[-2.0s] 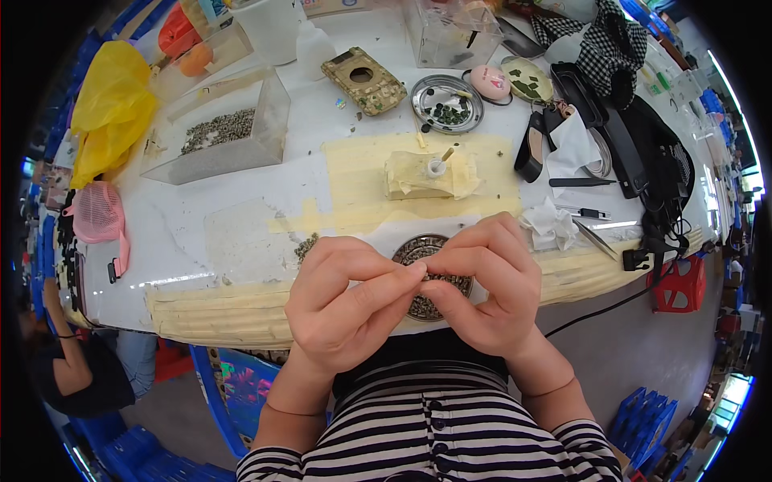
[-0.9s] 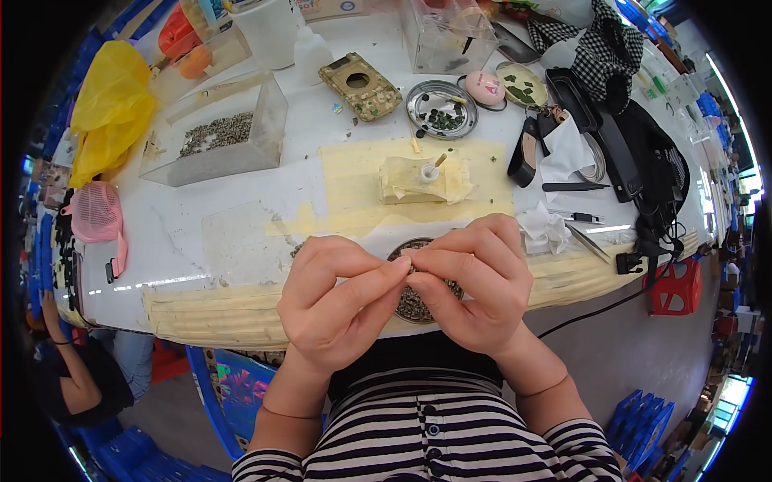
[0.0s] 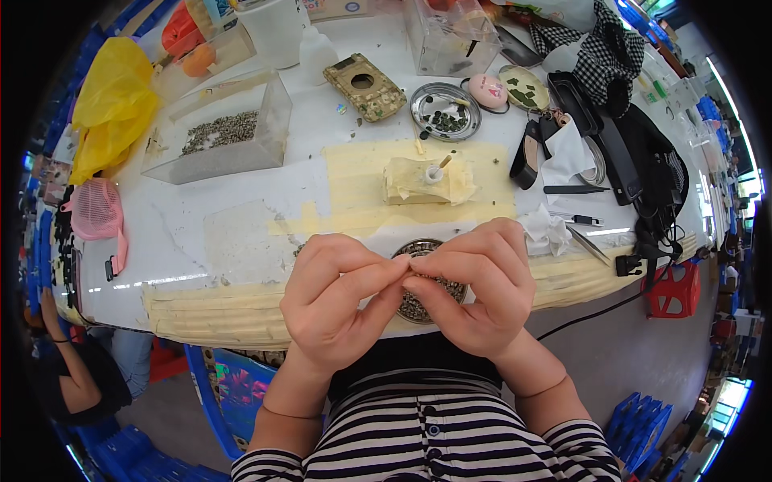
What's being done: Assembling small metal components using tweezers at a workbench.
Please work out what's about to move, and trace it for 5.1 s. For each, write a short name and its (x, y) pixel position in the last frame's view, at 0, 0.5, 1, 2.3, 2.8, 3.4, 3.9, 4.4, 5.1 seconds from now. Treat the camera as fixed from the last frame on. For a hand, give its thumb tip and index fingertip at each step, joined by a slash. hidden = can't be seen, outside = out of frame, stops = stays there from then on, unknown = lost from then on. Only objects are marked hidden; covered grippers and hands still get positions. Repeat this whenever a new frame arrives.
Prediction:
small metal component: (408, 270) (421, 277) (419, 277) (413, 273) (422, 281) (410, 271) (414, 272) (420, 280) (414, 276)
left hand: (399, 275)/(403, 258) (405, 285)/(413, 270) (402, 291)/(414, 270) (401, 282)/(408, 261) (405, 294)/(417, 274) (398, 277)/(404, 260) (400, 282)/(412, 262) (404, 292)/(416, 272) (402, 284)/(409, 268)
right hand: (405, 278)/(419, 261) (413, 287)/(425, 273) (411, 289)/(430, 273) (407, 285)/(424, 271) (412, 294)/(423, 277) (406, 283)/(422, 266) (410, 284)/(428, 270) (407, 292)/(416, 277) (409, 288)/(423, 268)

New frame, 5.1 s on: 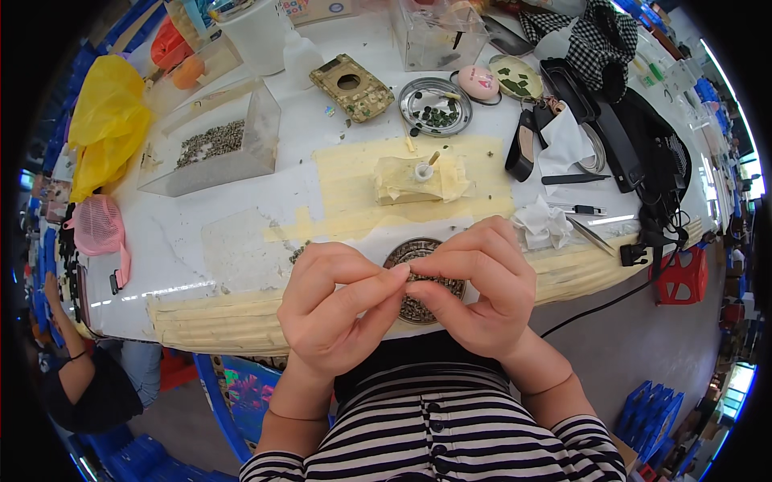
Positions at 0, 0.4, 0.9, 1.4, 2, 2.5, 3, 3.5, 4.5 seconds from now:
small metal component: (410, 276) (413, 274) (411, 275) (410, 273) (409, 272) (403, 266) (411, 273) (407, 278) (409, 328)
left hand: (399, 285)/(403, 268) (400, 283)/(408, 267) (400, 284)/(404, 267) (397, 281)/(403, 263) (397, 277)/(401, 262) (395, 271)/(395, 260) (400, 282)/(402, 266) (397, 287)/(404, 269) (397, 327)/(406, 318)
right hand: (405, 288)/(418, 268) (408, 285)/(425, 272) (408, 285)/(420, 269) (406, 290)/(422, 276) (408, 288)/(421, 272) (407, 289)/(412, 265) (403, 291)/(411, 269) (404, 289)/(418, 271) (423, 328)/(434, 298)

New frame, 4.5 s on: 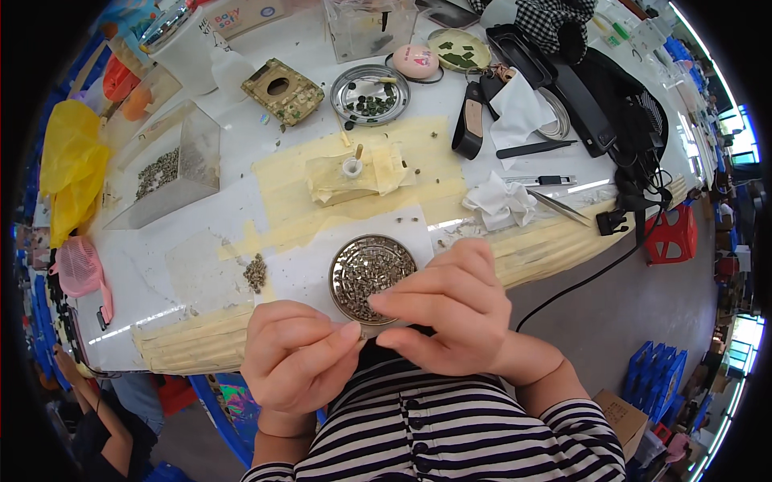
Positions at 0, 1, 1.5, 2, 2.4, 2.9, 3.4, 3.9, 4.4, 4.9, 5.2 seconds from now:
small metal component: (363, 333) (372, 308) (363, 303) (363, 302) (355, 299) (334, 288) (332, 238) (339, 247) stops
needle applicator with tan handle: (358, 153) (358, 153) (358, 153) (358, 153) (358, 153) (358, 153) (358, 153) (390, 188) (372, 216) (374, 215) (395, 165)
left hand: (355, 331)/(354, 324) (365, 317)/(363, 304) (357, 309)/(351, 300) (359, 309)/(349, 299) (350, 307)/(341, 296) (331, 296)/(320, 284) (329, 252)/(316, 237) (334, 259)/(322, 243) (337, 260)/(325, 243) unknown
right hand: (378, 330)/(380, 301) (373, 317)/(379, 305) (399, 288)/(398, 273) (382, 319)/(367, 297) (467, 239)/(471, 223) (448, 247)/(453, 238) (384, 158)/(389, 140) (390, 181)/(407, 178) (366, 210)/(389, 207) (368, 207)/(390, 203) (392, 159)/(413, 160)

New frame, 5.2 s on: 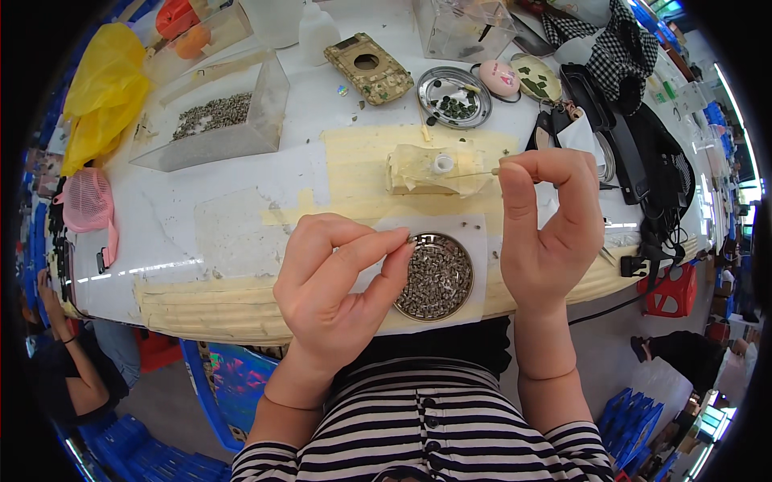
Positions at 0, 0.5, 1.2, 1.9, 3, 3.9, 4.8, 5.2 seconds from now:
small metal component: (411, 237) (407, 243) (411, 244) (416, 246) (420, 250) (421, 252) stops
needle applicator with tan handle: (493, 172) (458, 166) stops
left hand: (392, 247)/(394, 231) (395, 255)/(396, 233) (397, 256)/(402, 236) (402, 259)/(406, 237) (406, 262)/(411, 244) (407, 263)/(413, 244) stops
right hand: (490, 166)/(508, 173) (442, 230)/(449, 209) (421, 264)/(423, 243) (421, 270)/(428, 246) (421, 270)/(431, 248) (416, 269)/(431, 247) (420, 268)/(436, 249) (416, 273)/(428, 255)

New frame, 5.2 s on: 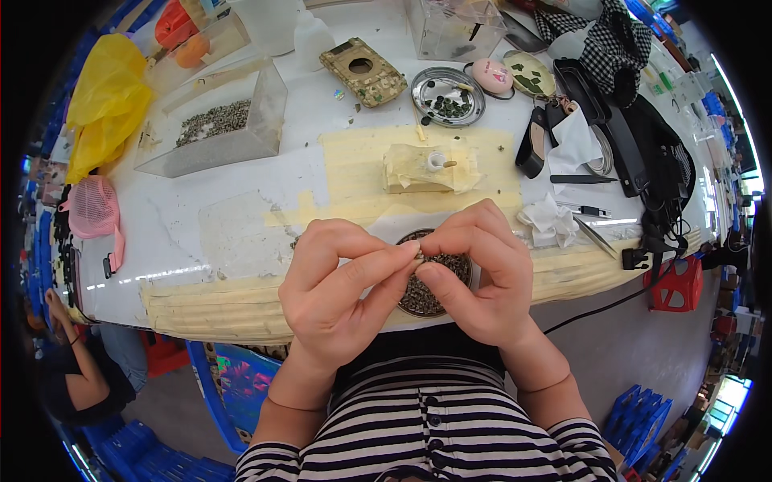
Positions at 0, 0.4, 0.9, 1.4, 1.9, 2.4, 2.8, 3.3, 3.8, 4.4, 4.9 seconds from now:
right hand: (413, 269)/(424, 251) (416, 266)/(434, 250) (415, 270)/(427, 252) (418, 265)/(432, 246) (424, 258)/(429, 242) (421, 261)/(431, 245) (416, 264)/(428, 244) (412, 267)/(424, 249) (413, 265)/(426, 247) stops

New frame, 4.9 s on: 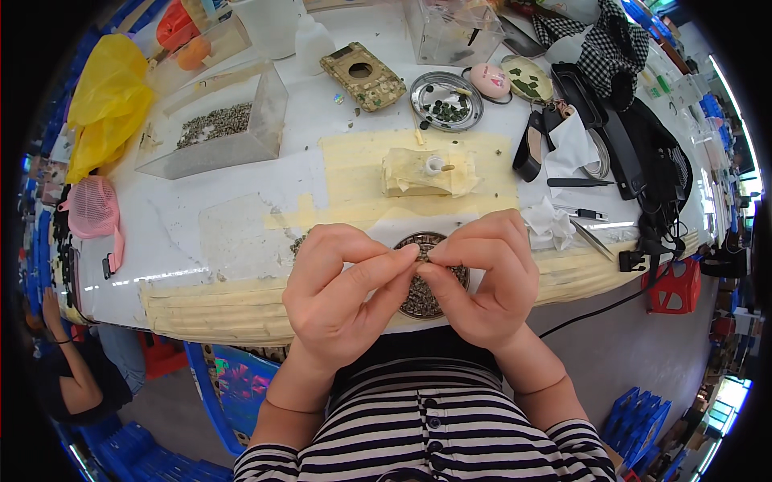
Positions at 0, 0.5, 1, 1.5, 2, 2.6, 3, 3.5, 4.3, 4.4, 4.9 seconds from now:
small metal component: (421, 254) (427, 262) (421, 257) (425, 259) (422, 258) (418, 253) (418, 252) (420, 267) (402, 266) stops
left hand: (407, 268)/(413, 247) (411, 279)/(419, 255) (406, 271)/(412, 250) (409, 275)/(419, 253) (407, 274)/(415, 251) (406, 261)/(410, 243) (405, 263)/(410, 247) (406, 273)/(414, 258) (391, 274)/(393, 262) stops
right hand: (416, 264)/(432, 253) (413, 271)/(425, 258) (412, 268)/(430, 253) (413, 268)/(428, 257) (412, 266)/(427, 253) (412, 269)/(426, 256) (413, 267)/(425, 247) (538, 239)/(549, 233) (493, 250)/(503, 248) (495, 248)/(505, 245) (500, 240)/(506, 234)

